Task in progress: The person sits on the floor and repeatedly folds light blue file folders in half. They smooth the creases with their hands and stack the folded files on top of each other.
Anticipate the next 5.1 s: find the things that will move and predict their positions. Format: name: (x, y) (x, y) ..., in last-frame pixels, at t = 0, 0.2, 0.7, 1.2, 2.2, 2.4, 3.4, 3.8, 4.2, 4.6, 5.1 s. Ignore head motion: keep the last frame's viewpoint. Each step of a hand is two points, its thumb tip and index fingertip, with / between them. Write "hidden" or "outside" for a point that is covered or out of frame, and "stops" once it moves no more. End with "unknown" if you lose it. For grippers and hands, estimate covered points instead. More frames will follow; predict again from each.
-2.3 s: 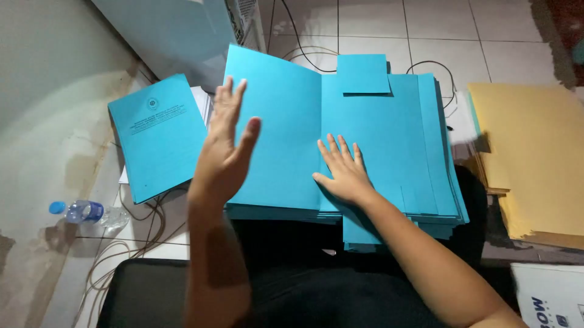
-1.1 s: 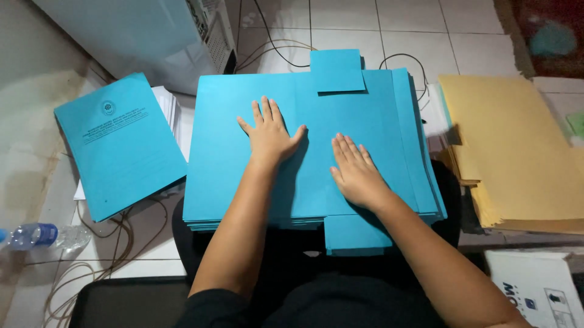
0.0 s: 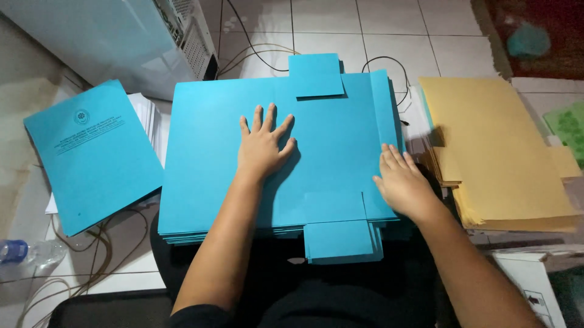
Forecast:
left hand: (294, 140)/(292, 117) (295, 139)/(292, 117) (292, 135)/(288, 112) (293, 136)/(288, 114) (289, 135)/(285, 113) (291, 135)/(287, 113) (302, 193)/(287, 168) (299, 115)/(283, 95) (292, 106)/(277, 85) (289, 190)/(280, 163) (181, 173)/(186, 163)
right hand: (376, 179)/(383, 158) (349, 126)/(364, 100) (348, 135)/(359, 103) (340, 246)/(337, 179) (296, 99)/(304, 71) (292, 93)/(304, 76) (348, 141)/(365, 118) (348, 139)/(366, 115) (347, 139)/(366, 115) (343, 140)/(364, 117) (218, 180)/(222, 146)

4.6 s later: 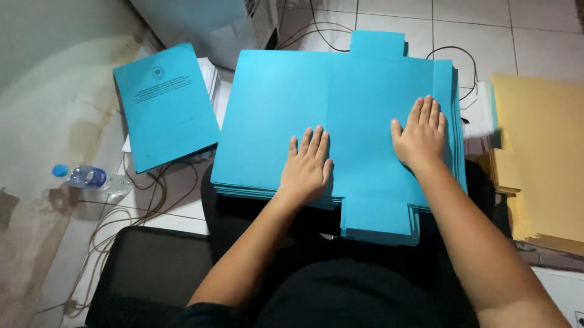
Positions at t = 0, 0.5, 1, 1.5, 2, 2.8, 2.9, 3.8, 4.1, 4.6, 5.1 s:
light blue file folder: (167, 107) (167, 107) (167, 105) (164, 108) (147, 90) (382, 133) (384, 134) (380, 131) (387, 129) (380, 121) (328, 124)
left hand: (331, 161)/(326, 134) (235, 130)/(241, 122) (218, 145)/(207, 125) (207, 158)/(198, 136) (156, 124)/(151, 106) (329, 139)/(327, 109) (329, 143)/(327, 109) (329, 135)/(329, 110) (324, 132)/(330, 109) (323, 132)/(331, 107) (185, 102)/(237, 104)
right hand: (393, 122)/(420, 102) (265, 143)/(273, 112) (239, 153)/(240, 120) (239, 152)/(240, 120) (244, 136)/(241, 122) (419, 169)/(424, 140) (422, 169)/(429, 140) (411, 163)/(437, 138) (457, 129)/(432, 118) (334, 136)/(339, 117) (304, 159)/(317, 126)

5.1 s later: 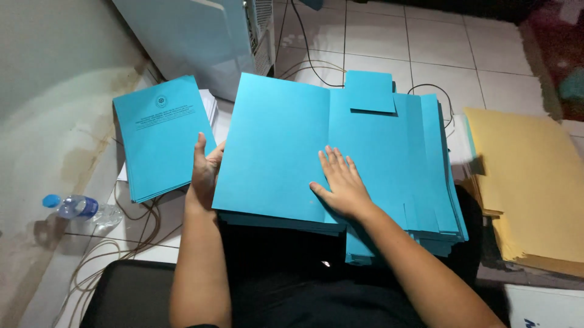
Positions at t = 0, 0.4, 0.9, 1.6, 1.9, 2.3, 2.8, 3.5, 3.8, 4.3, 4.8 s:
left hand: (200, 131)/(247, 134) (262, 151)/(246, 129) (309, 156)/(305, 136) (327, 162)/(308, 139) (332, 145)/(311, 139) (343, 147)/(334, 125) (342, 150)/(337, 127) (344, 146)/(338, 125) (345, 146)/(337, 126) (349, 149)/(338, 127) (343, 148)/(332, 130)
right hand: (310, 185)/(320, 154) (311, 185)/(322, 155) (313, 126)/(324, 104) (363, 185)/(367, 161) (417, 219)/(417, 190) (412, 221)/(412, 192) (435, 201)/(433, 183) (393, 138)/(406, 113) (401, 214)/(410, 168) (373, 253)/(368, 189) (343, 134)/(355, 115)

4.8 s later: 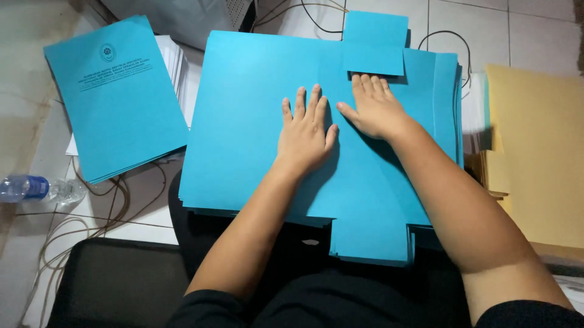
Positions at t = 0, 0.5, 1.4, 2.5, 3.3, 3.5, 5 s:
light blue file folder: (324, 130) (325, 127) (335, 139) stops
light blue file folder: (117, 97) (117, 97) (117, 97) (117, 97) (117, 97) (125, 99) (201, 76)
left hand: (336, 127)/(325, 100) (336, 126)/(326, 95) (338, 184)/(333, 153) (326, 185)/(319, 153) (170, 128)/(176, 122) (197, 146)/(183, 128) (253, 155)/(264, 137)
right hand: (338, 106)/(355, 78) (329, 65)/(357, 35) (394, 128)/(428, 106) (394, 128)/(427, 106) (270, 135)/(280, 100) (269, 135)/(283, 99) (314, 101)/(282, 94)

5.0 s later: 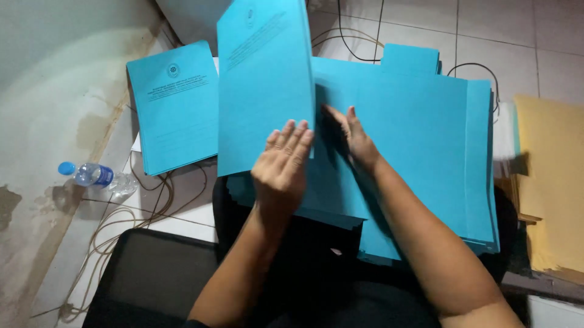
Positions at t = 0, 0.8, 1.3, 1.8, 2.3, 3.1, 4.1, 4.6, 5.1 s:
light blue file folder: (266, 82) (415, 153) (419, 152) (414, 151) (412, 149) (410, 147) (370, 146) (360, 141) (360, 141)
left hand: (303, 147)/(314, 132) (305, 253)/(305, 256) (306, 265)/(307, 265) (298, 281)/(295, 284) (356, 154)/(361, 134) (353, 159)/(357, 133) (312, 123)/(328, 108) (307, 116)/(290, 92) (363, 118)/(368, 96)
right hand: (351, 111)/(322, 105) (457, 188)/(469, 165) (463, 189)/(469, 166) (457, 192)/(465, 167) (459, 187)/(476, 163) (459, 186)/(478, 161) (349, 175)/(346, 148) (340, 191)/(341, 157) (385, 182)/(380, 153)

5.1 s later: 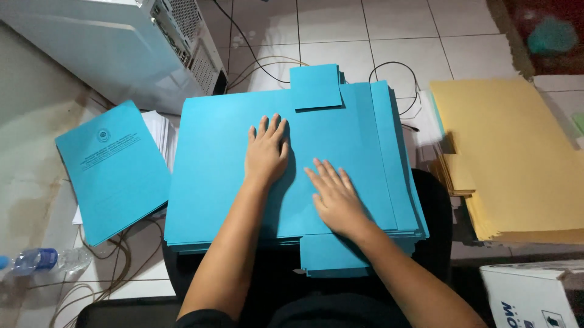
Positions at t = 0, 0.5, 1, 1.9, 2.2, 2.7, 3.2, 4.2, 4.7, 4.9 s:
left hand: (285, 142)/(285, 121) (287, 141)/(286, 122) (287, 142)/(287, 122) (298, 146)/(295, 124) (295, 140)/(286, 117) (297, 143)/(289, 120) (295, 139)/(286, 116) (294, 112)/(281, 91) (299, 137)/(292, 114) (298, 139)/(292, 117)
right hand: (317, 197)/(306, 170) (377, 220)/(368, 189) (381, 230)/(377, 193) (343, 114)/(356, 89) (351, 132)/(361, 106) (359, 175)/(367, 147) (348, 115)/(362, 94) (352, 151)/(368, 124) (345, 158)/(364, 128) (356, 201)/(360, 154)

